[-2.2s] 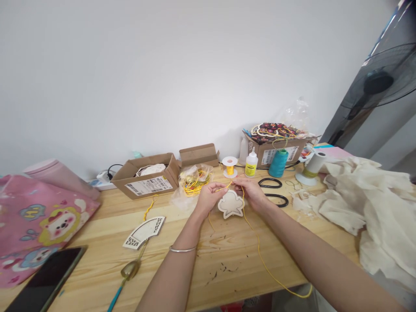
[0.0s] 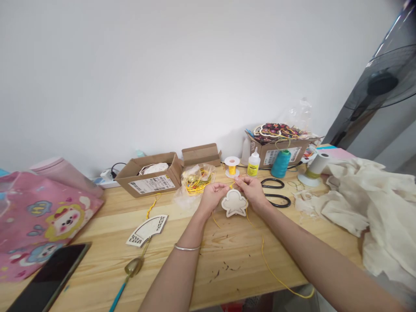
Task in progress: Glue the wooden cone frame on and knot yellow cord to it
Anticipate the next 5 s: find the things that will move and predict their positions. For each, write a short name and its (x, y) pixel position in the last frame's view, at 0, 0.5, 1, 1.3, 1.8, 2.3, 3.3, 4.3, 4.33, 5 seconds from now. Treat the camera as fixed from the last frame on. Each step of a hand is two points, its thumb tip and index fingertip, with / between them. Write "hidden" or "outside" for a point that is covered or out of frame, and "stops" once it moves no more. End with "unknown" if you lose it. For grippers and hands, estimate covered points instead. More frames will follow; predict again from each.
wooden ice-cream-cone frame: (234, 203) (235, 205) (235, 202) (234, 204) (232, 206) (234, 209) (235, 214) (238, 216) stops
long yellow cord: (232, 184) (232, 185) (232, 184) (230, 185) (227, 188) (230, 192) stops
left hand: (232, 188)/(230, 188) (232, 190)/(230, 187) (228, 185)/(230, 185) (223, 183)/(227, 181) (220, 180)/(227, 180) (230, 187)/(234, 181) (226, 190)/(232, 179) (230, 192)/(231, 176) (230, 192)/(231, 176) (226, 191)/(231, 178)

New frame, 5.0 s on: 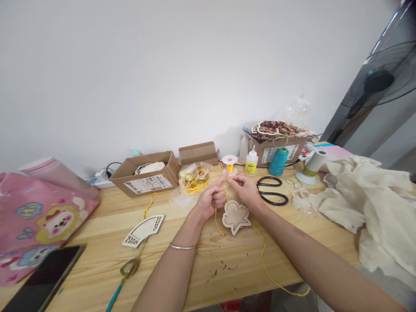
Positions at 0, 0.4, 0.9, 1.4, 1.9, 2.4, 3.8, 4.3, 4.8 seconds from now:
left hand: (223, 190)/(229, 177) (225, 192)/(228, 175) (229, 195)/(230, 176) (223, 189)/(225, 172) (223, 189)/(229, 175) (222, 190)/(228, 175) (231, 189)/(229, 190) (228, 195)/(227, 194) (228, 195)/(227, 196)
right hand: (228, 180)/(226, 182) (227, 183)/(224, 183) (233, 181)/(231, 184) (235, 178)/(235, 182) (312, 206)/(318, 210) (264, 197)/(258, 195) (233, 186)/(231, 190) (232, 188)/(232, 193) (230, 188)/(232, 195)

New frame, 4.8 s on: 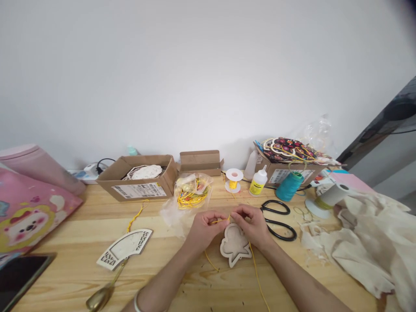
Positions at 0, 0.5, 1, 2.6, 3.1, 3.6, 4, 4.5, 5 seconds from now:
long yellow cord: (229, 218) (229, 216) (230, 215) (234, 221) (237, 220) (236, 220) (233, 217) (229, 217) (227, 217)
right hand: (232, 212)/(233, 220) (234, 209)/(234, 217) (234, 209)/(234, 217) (243, 214)/(242, 219) (243, 215)/(242, 218) (241, 215)/(242, 219) (243, 222)/(231, 214) (234, 222)/(226, 217) (232, 221)/(229, 221)

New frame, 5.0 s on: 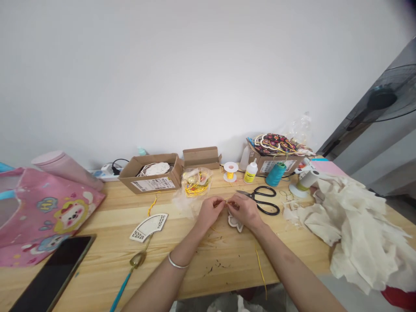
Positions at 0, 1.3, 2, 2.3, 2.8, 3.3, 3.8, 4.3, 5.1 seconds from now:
left hand: (225, 202)/(227, 203) (226, 201)/(225, 196) (221, 201)/(223, 194) (223, 202)/(226, 197) (227, 202)/(226, 201) stops
right hand: (230, 204)/(228, 204) (230, 200)/(231, 202) (225, 203)/(225, 199) (229, 200)/(226, 202) (230, 199)/(229, 200) (238, 191)/(237, 192) (229, 200)/(226, 198) (230, 198)/(230, 201) (232, 196)/(232, 200)

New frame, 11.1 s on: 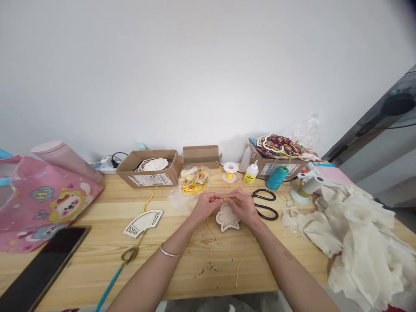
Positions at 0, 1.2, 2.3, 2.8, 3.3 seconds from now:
right hand: (228, 198)/(227, 200) (228, 198)/(228, 200) (227, 200)/(224, 189) (226, 200)/(226, 201) (226, 200)/(225, 199)

